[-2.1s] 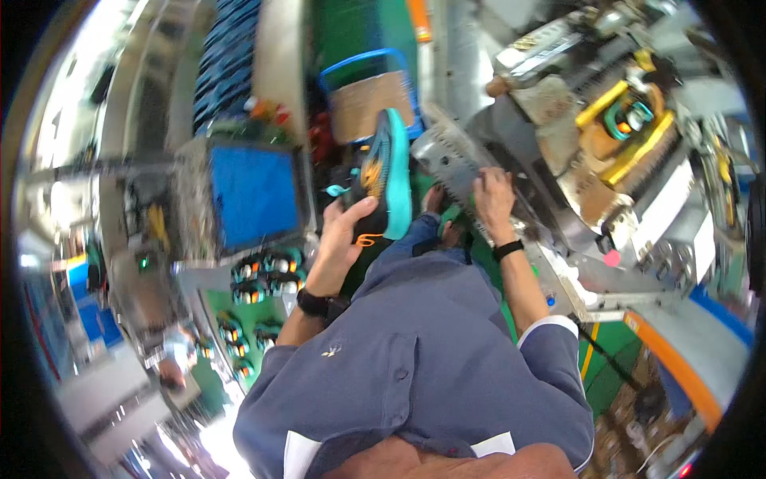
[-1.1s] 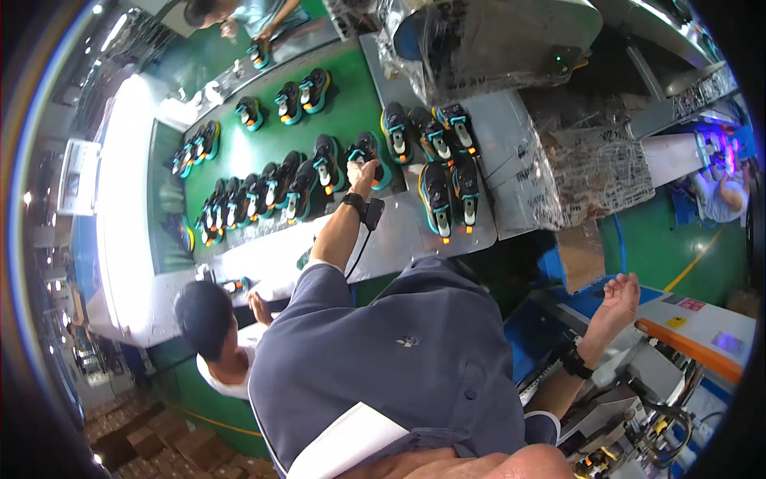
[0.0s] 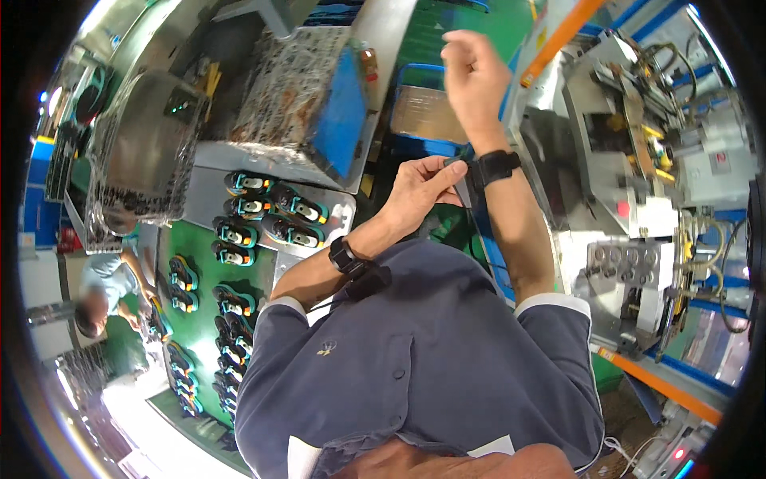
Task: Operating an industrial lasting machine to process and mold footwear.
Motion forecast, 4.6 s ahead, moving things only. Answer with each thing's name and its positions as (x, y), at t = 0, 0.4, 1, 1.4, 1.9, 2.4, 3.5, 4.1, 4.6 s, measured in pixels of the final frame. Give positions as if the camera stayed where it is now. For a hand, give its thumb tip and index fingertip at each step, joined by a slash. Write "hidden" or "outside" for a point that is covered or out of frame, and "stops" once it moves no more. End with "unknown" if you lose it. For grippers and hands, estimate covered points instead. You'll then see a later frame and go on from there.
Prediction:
black sneaker with teal sole: hidden hidden (90, 103) (90, 103) (116, 53) (362, 6) (664, 267) (630, 198) (646, 173)
black sneaker with teal sole: hidden hidden hidden hidden hidden hidden (638, 188) (572, 111) (546, 76)
left hand: (465, 169)/(473, 169) (470, 177)/(469, 169) (322, 117)/(298, 94) (325, 124)/(308, 99) (328, 129)/(310, 101) (250, 38)/(359, 15) (634, 200)/(630, 182) (565, 119)/(557, 110) (547, 96)/(535, 81)
right hand: (451, 47)/(451, 41) (460, 65)/(454, 62) (94, 83)/(79, 82) (97, 104)/(78, 96) (124, 34)/(116, 25) outside (665, 280)/(670, 285) (636, 186)/(648, 196) (505, 212)/(493, 215)

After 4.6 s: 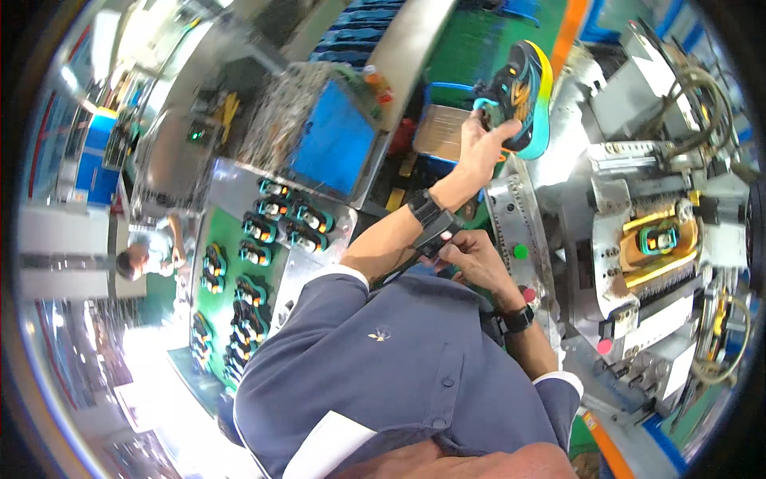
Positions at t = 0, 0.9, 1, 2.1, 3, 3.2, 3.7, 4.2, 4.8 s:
black sneaker with teal sole: (517, 102) (323, 245) (329, 244) (331, 233) (294, 225) (292, 227) (300, 215) (404, 179) (655, 349)
left hand: (515, 125)/(507, 108) (307, 269)/(308, 251) (309, 267)/(312, 248) (318, 275)/(303, 242) (292, 281)/(279, 241) (260, 254)/(278, 224) (283, 223)/(307, 202) (388, 174)/(398, 154) (660, 267)/(653, 243)
right hand: (439, 250)/(433, 251) (450, 221)/(452, 217) (475, 221)/(476, 218) (479, 129)/(483, 121) (307, 214)/(309, 195) (303, 214)/(305, 194) (299, 198)/(305, 181) (413, 210)/(440, 176) (651, 366)/(663, 371)

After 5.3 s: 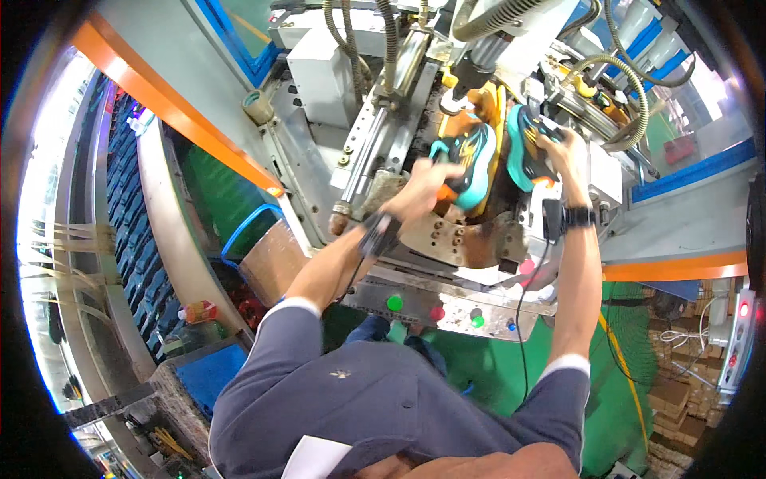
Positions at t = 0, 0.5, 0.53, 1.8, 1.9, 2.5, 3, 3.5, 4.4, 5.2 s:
black sneaker with teal sole: (530, 146) (463, 136) (455, 140) hidden hidden hidden hidden hidden hidden hidden
black sneaker with teal sole: (467, 165) (277, 314) (274, 322) (297, 458) (296, 461) (292, 461) (294, 469) stops
black sneaker with teal sole: hidden hidden hidden (89, 420) (89, 420) (120, 460) (114, 446) (287, 386) (575, 235) (474, 149)
black sneaker with teal sole: hidden hidden hidden hidden hidden hidden hidden hidden (475, 120) (264, 291)
left hand: (460, 170)/(458, 164) (278, 354)/(271, 332) (279, 359)/(271, 338) (298, 460)/(304, 462) (297, 461)/(302, 468) (299, 455)/(301, 466) outside/(254, 469) (258, 426)/(283, 402) (485, 143)/(460, 123) (268, 329)/(261, 307)
right hand: (541, 139)/(554, 134) (463, 124)/(486, 117) (455, 135)/(473, 124) (127, 441)/(123, 441) (122, 463)/(119, 466) outside/(129, 478) unknown

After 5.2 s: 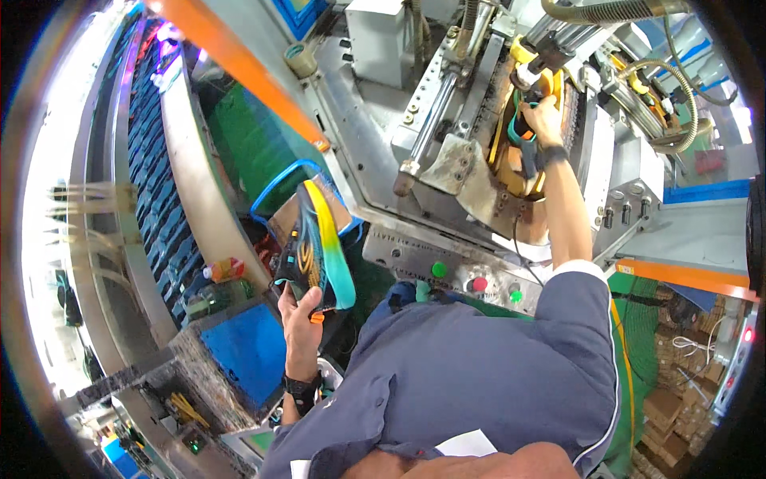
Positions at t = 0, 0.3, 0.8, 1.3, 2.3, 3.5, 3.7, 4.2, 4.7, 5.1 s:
black sneaker with teal sole: (316, 249) (326, 284) (353, 396) (319, 453) (270, 447) stops
black sneaker with teal sole: hidden hidden hidden hidden (125, 430) (569, 232) (609, 233) (613, 166) (521, 125) (527, 121)
black sneaker with teal sole: hidden hidden hidden hidden hidden hidden (556, 126) (532, 131) (329, 244) (336, 304)
left hand: (315, 291)/(306, 267) (336, 312)/(325, 295) (363, 401)/(361, 392) (328, 450)/(327, 449) (276, 432)/(278, 435) (553, 223)/(529, 185) (564, 144)/(539, 135) (535, 131)/(531, 129) (328, 288)/(324, 261) (344, 326)/(342, 310)
right hand: (523, 104)/(547, 102) (435, 243)/(433, 240) (420, 227)/(417, 219) (191, 374)/(186, 364) (112, 421)/(113, 432) (580, 254)/(596, 232) (618, 253)/(633, 237) (623, 161)/(632, 159) (524, 96)/(543, 96) (433, 244)/(430, 237)

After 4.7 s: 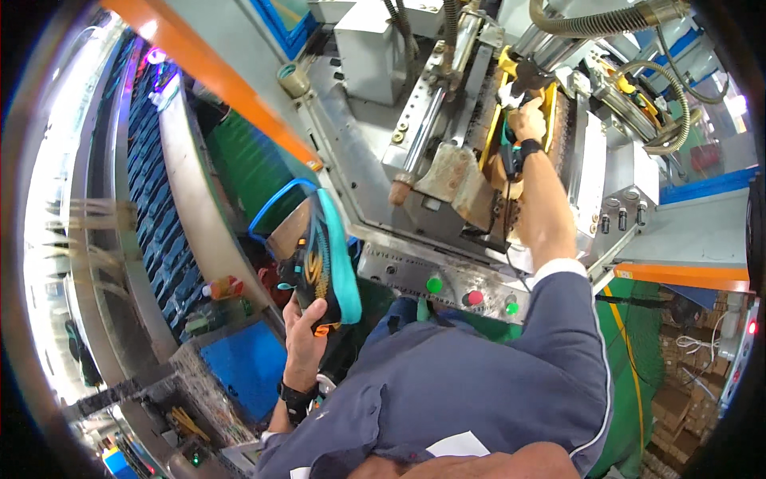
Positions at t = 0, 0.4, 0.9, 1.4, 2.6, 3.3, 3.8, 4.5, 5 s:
black sneaker with teal sole: (323, 261) (332, 320) (346, 416) (313, 451) (306, 451) stops
black sneaker with teal sole: hidden hidden hidden (118, 445) (123, 467) (372, 365) (600, 249) (557, 135) (493, 126)
black sneaker with teal sole: hidden hidden hidden hidden hidden hidden (549, 144) (504, 175) (302, 323)
left hand: (323, 304)/(319, 278) (339, 342)/(337, 326) (356, 425)/(352, 415) (315, 452)/(318, 450) (300, 451)/(297, 460) (351, 369)/(379, 348) (548, 170)/(533, 170) (479, 192)/(476, 177) (324, 338)/(318, 314)
right hand: (516, 108)/(536, 106) (428, 260)/(425, 253) (402, 235)/(398, 227) (150, 395)/(140, 386) unknown

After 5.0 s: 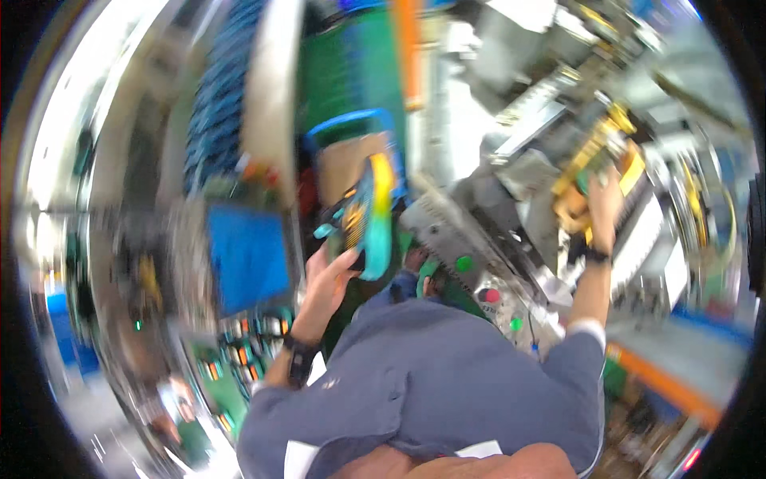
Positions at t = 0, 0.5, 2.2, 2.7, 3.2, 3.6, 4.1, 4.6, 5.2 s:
black sneaker with teal sole: (598, 170) (608, 198) hidden hidden hidden hidden hidden hidden hidden
black sneaker with teal sole: (363, 218) (350, 323) (200, 337) stops
black sneaker with teal sole: hidden hidden (63, 267) (222, 314) (593, 291) (639, 306) (626, 196) (619, 193) (608, 189)
black sneaker with teal sole: hidden hidden hidden hidden (654, 281) (622, 187) (588, 200) (373, 206) (296, 347)
left hand: (365, 248)/(368, 224) (359, 334)/(357, 322) (223, 336)/(225, 331) (214, 311)/(246, 281) (572, 277)/(572, 237) (621, 208)/(609, 176) (553, 208)/(558, 191) (357, 241)/(355, 219) (318, 343)/(317, 329)
right hand: (610, 190)/(617, 188) (469, 233)/(467, 226) (51, 270)/(43, 257) (208, 220)/(224, 193) (586, 303)/(612, 291) (637, 322)/(654, 319) (640, 195)/(652, 197) (581, 187)/(590, 173) (458, 207)/(460, 198)

